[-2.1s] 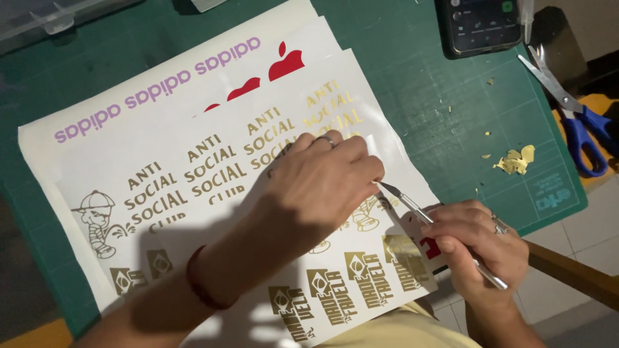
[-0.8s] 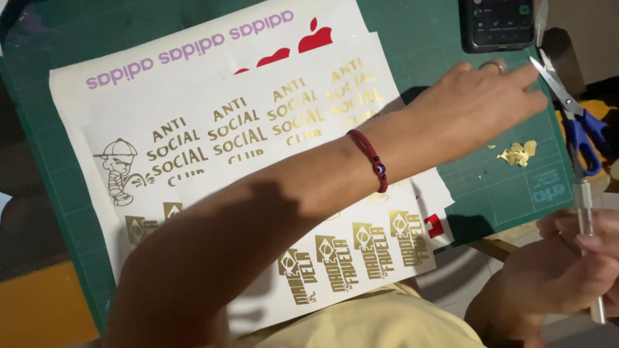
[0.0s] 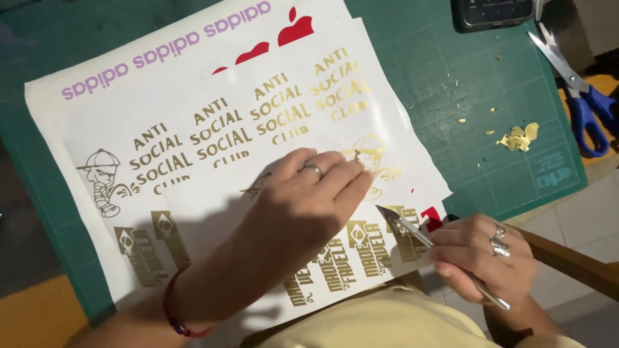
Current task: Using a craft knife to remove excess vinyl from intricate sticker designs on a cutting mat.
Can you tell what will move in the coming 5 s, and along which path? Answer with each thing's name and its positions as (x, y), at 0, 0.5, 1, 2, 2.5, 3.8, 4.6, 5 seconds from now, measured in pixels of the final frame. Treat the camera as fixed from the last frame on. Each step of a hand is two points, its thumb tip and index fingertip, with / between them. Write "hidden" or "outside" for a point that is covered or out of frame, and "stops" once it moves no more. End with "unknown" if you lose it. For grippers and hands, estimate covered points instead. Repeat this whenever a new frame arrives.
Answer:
silver craft knife: (443, 257) (432, 253) (426, 249) (434, 248) (434, 249) (593, 278) (583, 222) (562, 237)
gold vinyl cartoon outline piece: (367, 152) (367, 152) (367, 152) (377, 151) (395, 145) (524, 149) (527, 109) (519, 101)
left hand: (358, 173)/(354, 185) (345, 189)/(365, 168) (350, 172)/(353, 185) (348, 160)/(347, 182) (383, 132)/(368, 149) (498, 136)/(511, 150) (498, 133)/(538, 136) (500, 148)/(499, 138)
right hand: (439, 263)/(432, 254) (421, 260)/(421, 251) (420, 256)/(417, 244) (433, 250)/(420, 247) (432, 249)/(421, 247) outside/(573, 278) (607, 211)/(561, 213) (577, 254)/(548, 239)

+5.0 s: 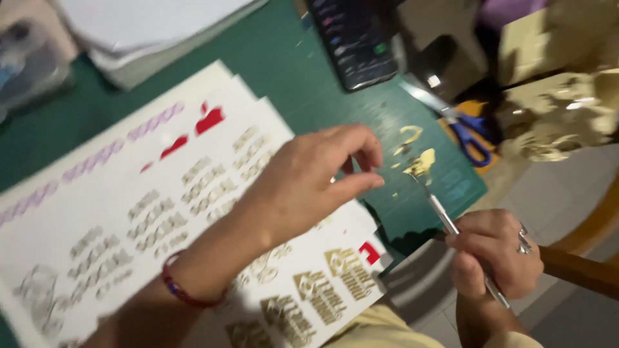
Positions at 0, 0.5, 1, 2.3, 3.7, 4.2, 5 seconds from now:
silver craft knife: (458, 240) (365, 264) (341, 255) (358, 262) (369, 265) (368, 259) (369, 257)
left hand: (380, 182)/(376, 174) (259, 214)/(262, 221) (263, 210)/(267, 211) (282, 208)/(287, 220) (305, 217)/(306, 220) (297, 211)/(307, 216) (317, 218)/(312, 222)
right hand: (468, 253)/(453, 243) (370, 277)/(363, 268) (342, 265)/(333, 252) (363, 275)/(352, 261) (375, 280)/(362, 265) (372, 272)/(359, 255) (374, 270)/(360, 256)

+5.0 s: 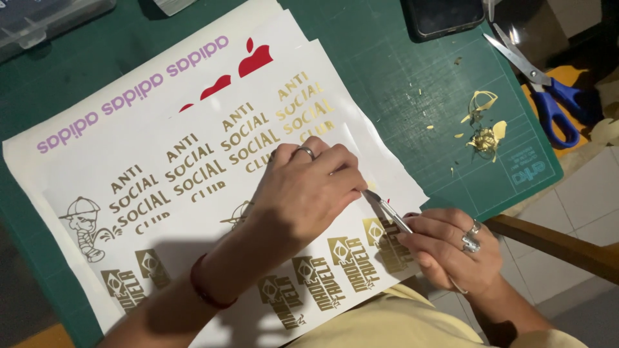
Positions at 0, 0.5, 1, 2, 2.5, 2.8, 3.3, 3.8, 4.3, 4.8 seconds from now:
silver craft knife: (416, 240) (430, 245) (420, 236) (424, 239) (420, 239) (420, 234) (429, 240) (425, 235) (432, 237) (481, 225)
left hand: (363, 190)/(356, 194) (365, 185)/(365, 185) (353, 190)/(362, 193) (362, 192)/(368, 191) (357, 188)/(369, 182) (358, 188)/(370, 180) (358, 185)/(378, 175) (351, 190)/(373, 179) (353, 186)/(380, 172) (422, 176)/(443, 146)
right hand: (422, 255)/(404, 236) (440, 259)/(419, 243) (419, 249)/(408, 230) (431, 255)/(415, 235) (425, 253)/(412, 237) (422, 247)/(409, 229) (439, 258)/(420, 237) (428, 250)/(413, 231) (441, 251)/(421, 233) (494, 242)/(467, 220)

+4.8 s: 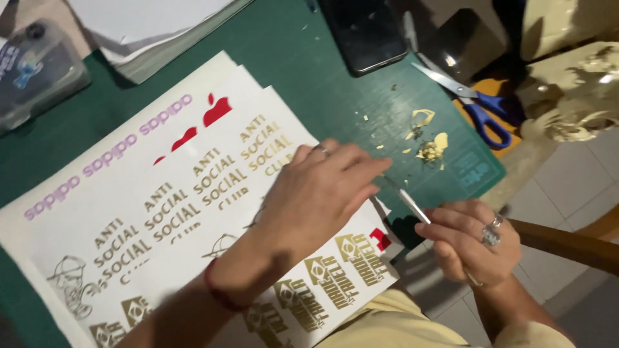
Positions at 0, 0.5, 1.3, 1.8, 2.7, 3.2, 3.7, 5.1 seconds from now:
silver craft knife: (431, 229) (511, 212) (473, 205) (476, 210) (492, 219) (487, 223) (492, 216) (484, 212)
clump of gold vinyl scraps: (431, 150) (431, 150) (431, 150) (437, 156) (441, 160) (448, 161) (451, 161) (456, 159)
left hand: (375, 192)/(388, 164) (422, 140)/(431, 137) (436, 148)/(414, 109) (411, 169)/(423, 105) (436, 156)/(439, 155) (439, 152)/(454, 151) (436, 155)/(448, 141) (409, 190)/(435, 142)
right hand: (442, 242)/(421, 226) (542, 221)/(505, 223) (473, 218)/(459, 197) (480, 216)/(465, 198) (501, 226)/(479, 210) (498, 230)/(473, 213) (505, 223)/(480, 207) (491, 216)/(473, 200)

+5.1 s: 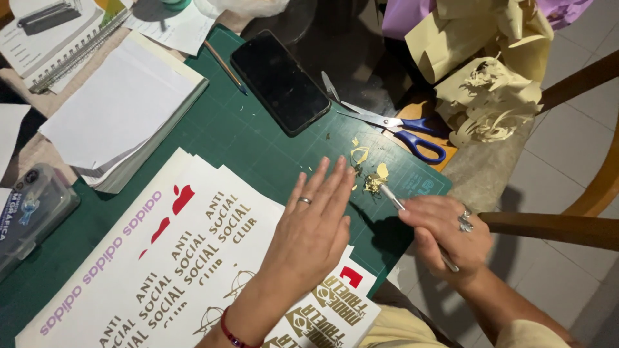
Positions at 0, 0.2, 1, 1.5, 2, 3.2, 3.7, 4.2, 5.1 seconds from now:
silver craft knife: (414, 222) (400, 238) (401, 231) (410, 224) (406, 218) (416, 167) (433, 162) (426, 169) (301, 239)
left hand: (347, 217)/(353, 171) (353, 221)/(355, 171) (358, 226)/(365, 168) (354, 227)/(362, 170) (352, 228)/(363, 175) outside/(189, 345) unknown
right hand: (419, 225)/(403, 213) (408, 251)/(390, 233) (410, 243)/(392, 225) (417, 236)/(400, 219) (407, 228)/(394, 213) (427, 146)/(411, 159) (442, 145)/(426, 152) (416, 177)/(414, 166) (307, 279)/(280, 237)

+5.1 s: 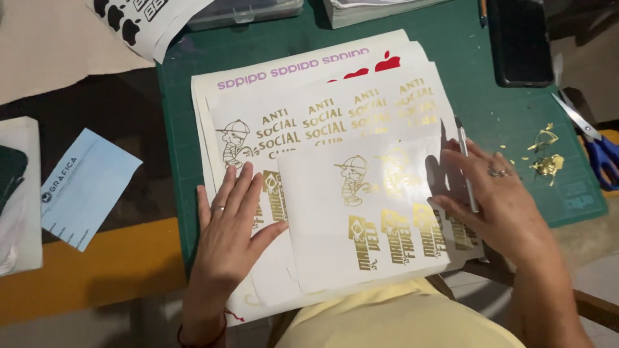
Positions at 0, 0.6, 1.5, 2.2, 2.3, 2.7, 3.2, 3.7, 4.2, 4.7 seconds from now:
silver craft knife: (466, 166) (454, 154) (495, 165) (440, 167) (436, 169) (431, 164) (439, 166) (434, 176) stops
small white sheet with gold cartoon and Favela stickers: (366, 209) (354, 195) (352, 194) (352, 194) (352, 194) (352, 194) (349, 183) (341, 190) stops
white sheet with gold Anti Social Social Club stickers: (334, 155) (326, 140) (322, 135) stops
left hand: (285, 224)/(261, 172) (292, 227)/(258, 170) (285, 226)/(259, 176) (299, 232)/(293, 181) (322, 215)/(324, 164) (320, 130)/(364, 113) (359, 170)/(368, 121) (356, 180)/(370, 133) (363, 177)/(374, 140) (366, 165)/(377, 146)
right hand: (440, 201)/(445, 154) (421, 194)/(440, 145) (475, 166)/(475, 146) (432, 167)/(422, 159) (431, 168)/(425, 157) (429, 169)/(421, 155) (439, 166)/(428, 159) (432, 180)/(424, 170) (429, 179)/(420, 169) (429, 180)/(420, 166)

